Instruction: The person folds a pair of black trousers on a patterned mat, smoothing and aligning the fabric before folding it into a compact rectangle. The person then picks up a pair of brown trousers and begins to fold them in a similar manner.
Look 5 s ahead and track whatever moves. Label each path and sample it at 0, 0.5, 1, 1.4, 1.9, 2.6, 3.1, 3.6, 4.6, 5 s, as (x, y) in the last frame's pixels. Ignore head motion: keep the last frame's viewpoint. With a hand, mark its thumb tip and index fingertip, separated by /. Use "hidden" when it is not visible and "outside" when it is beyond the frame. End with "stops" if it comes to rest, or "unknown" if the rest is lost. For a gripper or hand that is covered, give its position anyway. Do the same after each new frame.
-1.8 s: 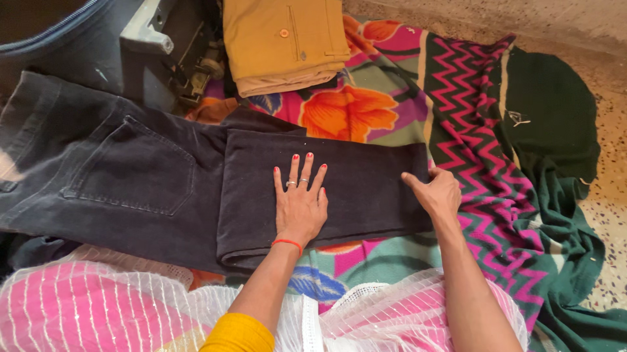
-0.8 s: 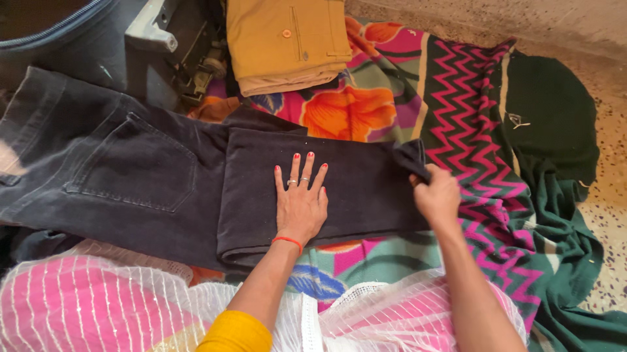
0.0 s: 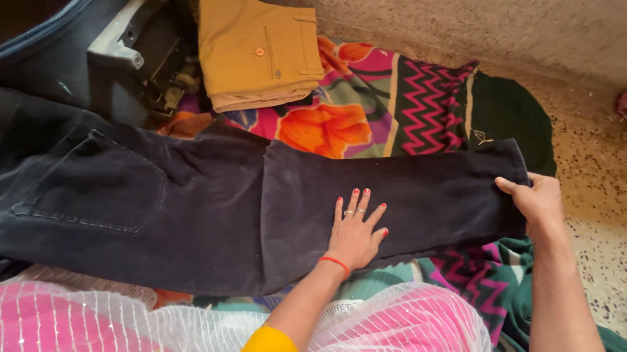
black trousers: (245, 207) (199, 204) (198, 205) (202, 206) (197, 204) (212, 203) (252, 205) (187, 201) stops
left hand: (387, 228)/(384, 202) (313, 157)/(306, 150) (306, 194)/(301, 150) (328, 215)/(311, 180) (331, 216)/(309, 179) (372, 218)/(348, 182) (395, 216)/(380, 187) (259, 171)/(251, 150) (278, 202)/(260, 167) (280, 201)/(260, 166)
right hand: (498, 179)/(501, 176) (355, 194)/(365, 178) (355, 185)/(361, 166) (339, 195)/(357, 168) (386, 196)/(402, 196) (425, 185)/(429, 181) (456, 200)/(458, 197) (278, 200)/(290, 181) (282, 210)/(288, 182) (291, 199)/(310, 170)

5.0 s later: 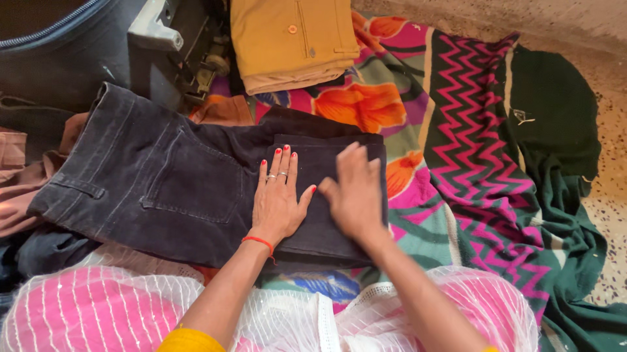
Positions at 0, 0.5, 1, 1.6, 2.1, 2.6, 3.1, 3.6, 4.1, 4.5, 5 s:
black trousers: (216, 191) (220, 188) (217, 186) (217, 183) (227, 189) (230, 189) (263, 186) (307, 190) stops
left hand: (312, 189)/(291, 153) (329, 202)/(313, 163) (313, 187)/(298, 153) (280, 171)/(277, 161) (143, 141)/(58, 130) (131, 160)/(85, 161) (198, 127)/(193, 107) (355, 202)/(357, 191) (312, 188)/(309, 156) (312, 188)/(310, 157) (276, 171)/(244, 149)
right hand: (324, 186)/(343, 156) (342, 205)/(364, 174) (336, 173)/(347, 145) (290, 196)/(303, 166) (253, 221)/(270, 182) (276, 194)/(280, 160) (276, 189)/(269, 184) (388, 178)/(376, 179) (369, 193)/(379, 167) (334, 168)/(355, 141) (361, 178)/(388, 175)

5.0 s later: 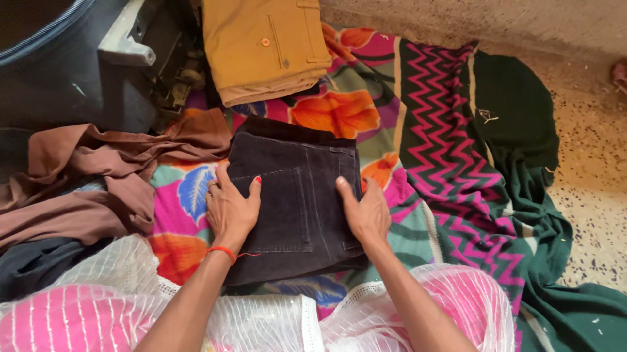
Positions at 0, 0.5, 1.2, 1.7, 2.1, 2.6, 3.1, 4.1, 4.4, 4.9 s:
black trousers: (294, 200) (317, 162) (314, 168) (311, 167) (314, 170) (330, 165) (284, 0) (267, 39) stops
left hand: (258, 180)/(225, 160) (276, 153)/(255, 131) (332, 155)/(327, 126) (322, 150)/(310, 128) (291, 171)/(250, 152) (302, 162)/(266, 148) (273, 19)/outside (360, 153)/(356, 135) (410, 166)/(403, 134) (405, 145)/(406, 106)
right hand: (341, 183)/(368, 178) (367, 169)/(390, 155) (335, 147)/(340, 125) (338, 151)/(349, 128) (337, 175)/(379, 163) (359, 168)/(393, 149) (325, 30)/outside (376, 142)/(382, 118) (432, 156)/(443, 138) (451, 133)/(463, 117)

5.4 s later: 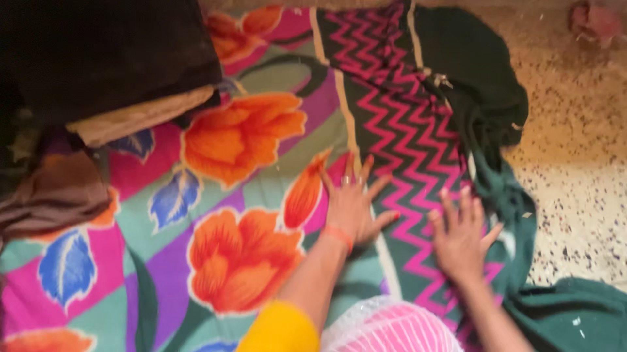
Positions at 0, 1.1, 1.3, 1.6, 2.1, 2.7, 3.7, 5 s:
brown trousers: (49, 196) (49, 196) (49, 196) (49, 196) outside outside outside outside
left hand: (398, 219)/(388, 176) (210, 245)/(204, 223) (154, 264)/(146, 241) (53, 265)/(42, 249) outside outside outside outside
right hand: (430, 212)/(444, 188) (316, 228)/(322, 200) (329, 217)/(341, 190) (196, 235)/(181, 202) outside outside (49, 239)/(42, 213) (171, 158)/(163, 147)

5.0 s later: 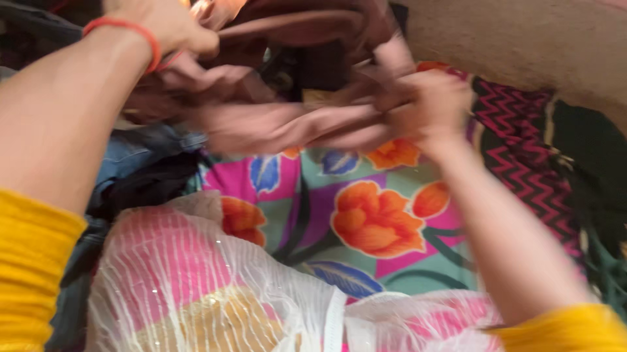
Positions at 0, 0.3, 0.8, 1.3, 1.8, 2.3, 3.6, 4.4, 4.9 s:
brown trousers: (279, 83) (433, 74) (406, 168) (400, 171) (387, 177) (388, 178) (408, 192) (417, 196) (416, 194)
left hand: (209, 54)/(190, 36) (326, 21)/(295, 10) (331, 204)/(322, 171) (329, 179)/(301, 161) (286, 175)/(275, 166) (280, 166)/(266, 170) (307, 205)/(294, 196) (332, 184)/(308, 160) (336, 173)/(324, 169)
right hand: (400, 109)/(398, 102) (571, 128)/(579, 116) (374, 199)/(376, 182) (365, 206)/(368, 182) (363, 215)/(371, 195) (376, 245)/(381, 217) (436, 227)/(437, 224) (345, 154)/(332, 137) (343, 138)/(338, 125)

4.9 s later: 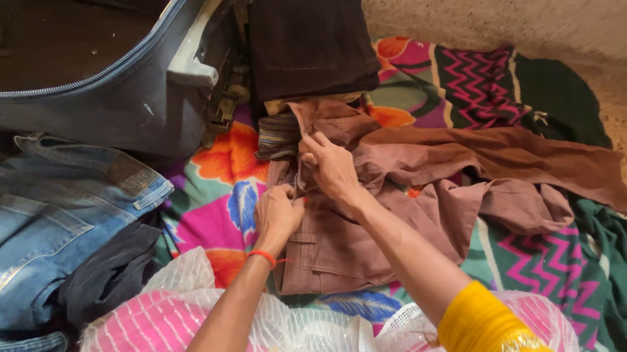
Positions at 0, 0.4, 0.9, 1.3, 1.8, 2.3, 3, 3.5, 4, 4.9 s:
brown trousers: (397, 191) (404, 191) (405, 191) (404, 191) (403, 193) (400, 194) (395, 188) (396, 185) (414, 195) (454, 188)
left hand: (311, 198)/(298, 194) (282, 181)/(275, 165) (307, 193)/(292, 154) (290, 183)/(285, 165) (297, 191)/(286, 161) (271, 187)/(274, 183) (300, 191)/(281, 161) (303, 173)/(279, 159) (352, 218)/(342, 201) (357, 271)/(353, 246)
right hand: (312, 159)/(304, 147) (344, 156)/(344, 147) (353, 166)/(357, 160) (352, 169)/(355, 162) (343, 165)/(345, 159) (320, 174)/(299, 157) (326, 133)/(326, 126) (321, 108)/(316, 99) (453, 82)/(451, 84) (334, 13)/outside

